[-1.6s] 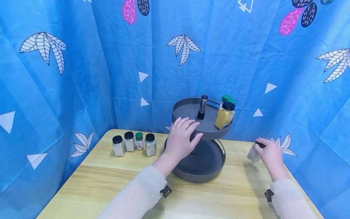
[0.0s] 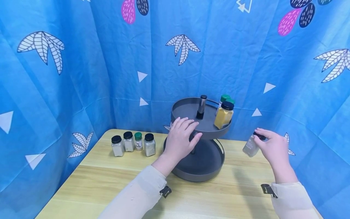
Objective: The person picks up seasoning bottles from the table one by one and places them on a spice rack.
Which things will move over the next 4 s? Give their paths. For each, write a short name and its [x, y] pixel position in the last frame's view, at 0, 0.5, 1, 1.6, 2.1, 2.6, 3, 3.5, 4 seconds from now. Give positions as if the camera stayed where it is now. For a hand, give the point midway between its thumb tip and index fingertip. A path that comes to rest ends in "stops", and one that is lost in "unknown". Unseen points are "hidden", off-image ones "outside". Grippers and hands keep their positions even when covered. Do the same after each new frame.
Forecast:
gray seasoning bottle with black cap: [253, 145] [252, 143] [250, 140] [245, 137] [241, 131] [236, 125] [231, 120] [224, 115] [219, 116]
right hand: [255, 133] [254, 131] [252, 128] [247, 123] [244, 115] [237, 108] [231, 103] [224, 99] [218, 100]

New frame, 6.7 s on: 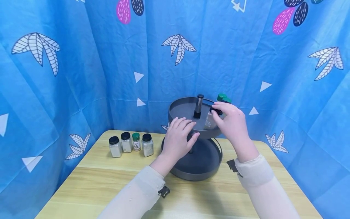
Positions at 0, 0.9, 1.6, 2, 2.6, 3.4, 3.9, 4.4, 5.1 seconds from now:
right hand: [211, 108] [218, 113] [223, 121] [224, 128] [220, 139] [214, 150] [211, 155] [207, 161] [207, 168]

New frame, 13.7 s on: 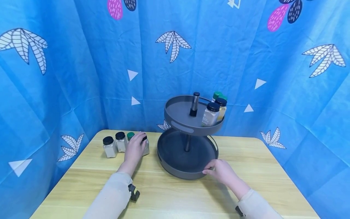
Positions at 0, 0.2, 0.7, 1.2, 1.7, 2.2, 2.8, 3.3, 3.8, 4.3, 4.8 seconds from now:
white seasoning jar with black cap: [145, 145] [145, 145] [145, 146] [145, 147] [145, 149] [146, 149] [151, 148] [161, 149] [171, 152] [178, 155] [184, 159]
left hand: [144, 138] [144, 138] [144, 138] [144, 139] [146, 140] [147, 140] [152, 139] [162, 140] [173, 143] [182, 146] [188, 151]

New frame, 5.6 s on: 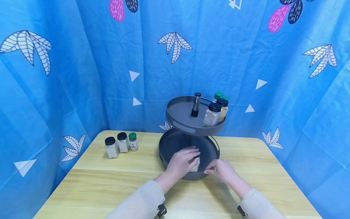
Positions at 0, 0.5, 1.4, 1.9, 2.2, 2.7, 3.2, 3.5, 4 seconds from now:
left hand: [197, 156] [199, 158] [200, 160] [199, 161] [199, 162] [198, 161] [195, 160] [191, 158] [182, 155]

